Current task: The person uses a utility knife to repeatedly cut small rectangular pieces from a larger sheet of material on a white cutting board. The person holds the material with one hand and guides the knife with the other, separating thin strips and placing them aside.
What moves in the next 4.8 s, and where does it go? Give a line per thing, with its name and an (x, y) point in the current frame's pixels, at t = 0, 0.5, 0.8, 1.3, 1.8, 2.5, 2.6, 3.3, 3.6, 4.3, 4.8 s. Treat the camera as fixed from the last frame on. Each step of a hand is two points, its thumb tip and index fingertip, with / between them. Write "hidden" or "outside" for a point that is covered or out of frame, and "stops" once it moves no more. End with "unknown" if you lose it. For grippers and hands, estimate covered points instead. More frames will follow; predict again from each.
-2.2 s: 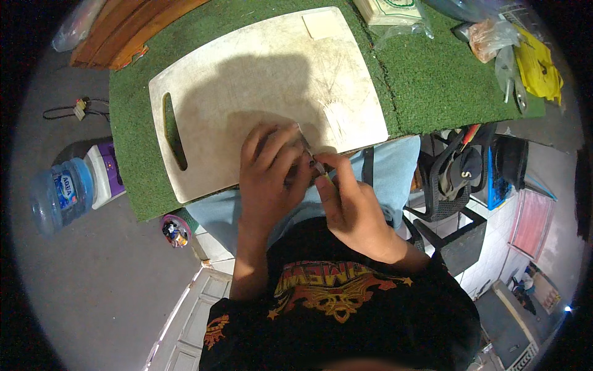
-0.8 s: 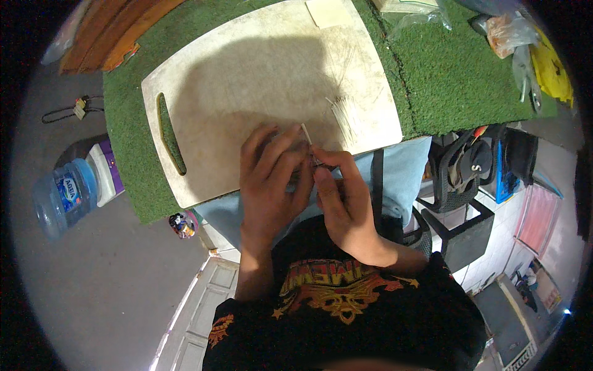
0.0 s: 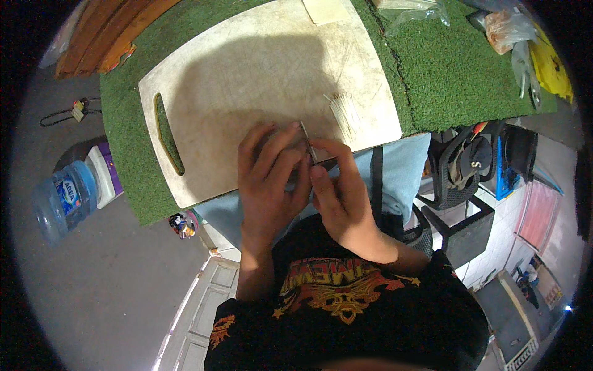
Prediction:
utility knife: (314, 158) (312, 156) (312, 153) (312, 152) (311, 152) (311, 152) (311, 153) (312, 158) (312, 158) (314, 163) (314, 170)
right hand: (319, 171)/(316, 145) (318, 167)/(312, 142) (316, 165)/(310, 145) (315, 166)/(309, 145) (316, 162)/(309, 147) (315, 163)/(309, 150) (315, 164)/(309, 151) (317, 169)/(310, 156) (317, 171)/(311, 156) (320, 178)/(312, 163) (321, 184)/(317, 167)

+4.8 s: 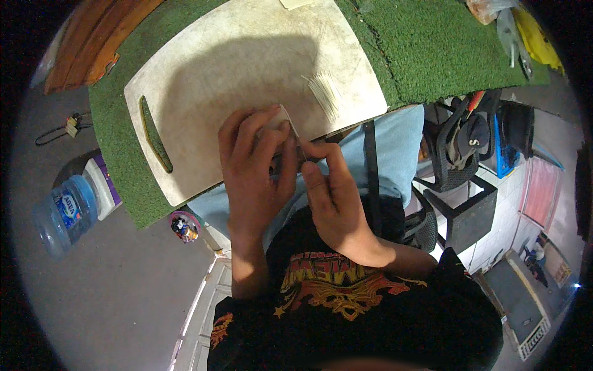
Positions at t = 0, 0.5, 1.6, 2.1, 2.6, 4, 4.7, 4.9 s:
utility knife: (302, 153) (304, 156) (307, 158) (332, 158) (357, 142) (316, 162) (321, 145) (316, 141)
left hand: (285, 141)/(286, 127) (285, 140)/(286, 126) (285, 139)/(284, 127) (291, 141)/(289, 129) (297, 145)/(293, 123) (289, 147)/(286, 135) stops
right hand: (310, 167)/(305, 150) (311, 169)/(307, 150) (313, 174)/(309, 155) (334, 176)/(332, 154) (356, 159)/(353, 137) (318, 181)/(314, 159) (325, 162)/(320, 141) (318, 157)/(315, 136)

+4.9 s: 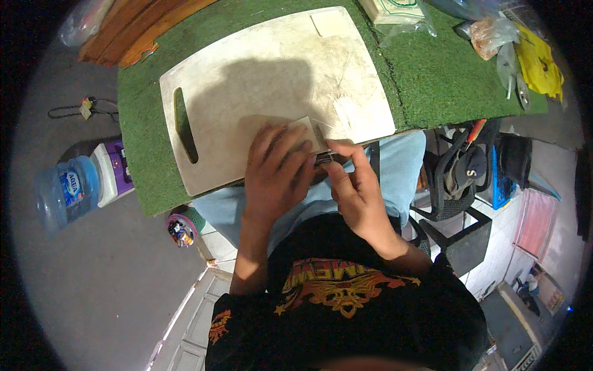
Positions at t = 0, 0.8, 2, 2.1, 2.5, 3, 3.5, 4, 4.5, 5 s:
utility knife: (331, 154) (345, 140) (316, 148) (316, 148) (315, 151) (315, 152) (316, 150) (316, 149) (314, 151) (315, 154)
thin cream strip: (320, 134) (340, 124) hidden hidden hidden hidden hidden hidden hidden hidden
right hand: (332, 167)/(330, 150) (348, 155)/(348, 138) (317, 160)/(315, 137) (318, 160)/(316, 137) (318, 163)/(318, 138) (320, 166)/(318, 141) (319, 162)/(314, 138) (319, 159)/(316, 137) (320, 162)/(318, 140) (319, 167)/(317, 144)

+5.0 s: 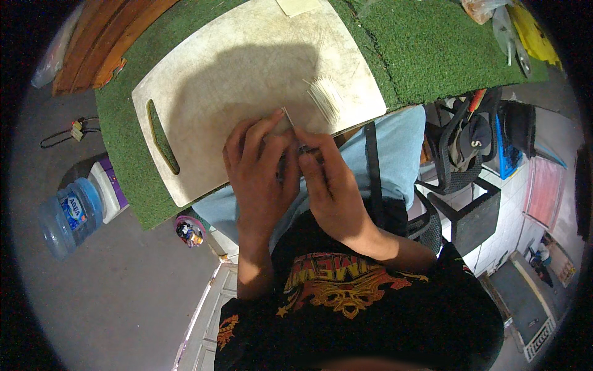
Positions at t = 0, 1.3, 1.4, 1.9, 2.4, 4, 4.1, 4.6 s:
utility knife: (299, 147) (310, 162) (311, 164) (315, 171) (320, 162) (317, 145) (315, 147) (299, 140)
right hand: (306, 160)/(301, 135) (316, 176)/(311, 150) (317, 178)/(312, 151) (320, 186)/(316, 158) (322, 184)/(320, 155) (321, 162)/(313, 131) (318, 164)/(309, 134) (305, 155)/(296, 131)

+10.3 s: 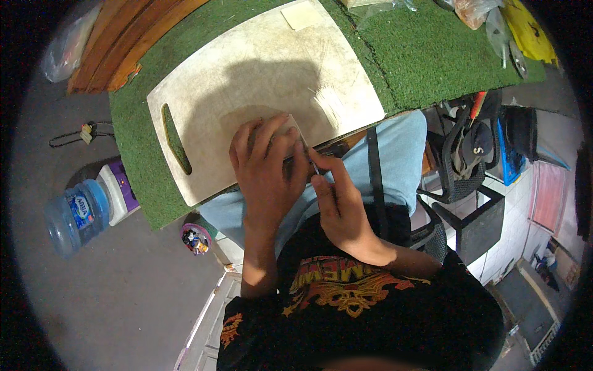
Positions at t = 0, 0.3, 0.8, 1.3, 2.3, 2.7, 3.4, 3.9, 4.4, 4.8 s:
utility knife: (314, 166) (316, 170) (315, 169) (356, 145) (314, 155) (305, 146) stops
left hand: (294, 145)/(292, 134) (295, 145)/(292, 133) (295, 148)/(291, 135) (308, 148)/(310, 126) (294, 149)/(291, 134) (296, 147)/(291, 131) (296, 150)/(291, 137) (296, 150)/(290, 135) stops
right hand: (318, 179)/(315, 152) (321, 184)/(317, 157) (319, 183)/(316, 155) (355, 161)/(353, 137) (318, 169)/(310, 144) (311, 160)/(303, 136) stops

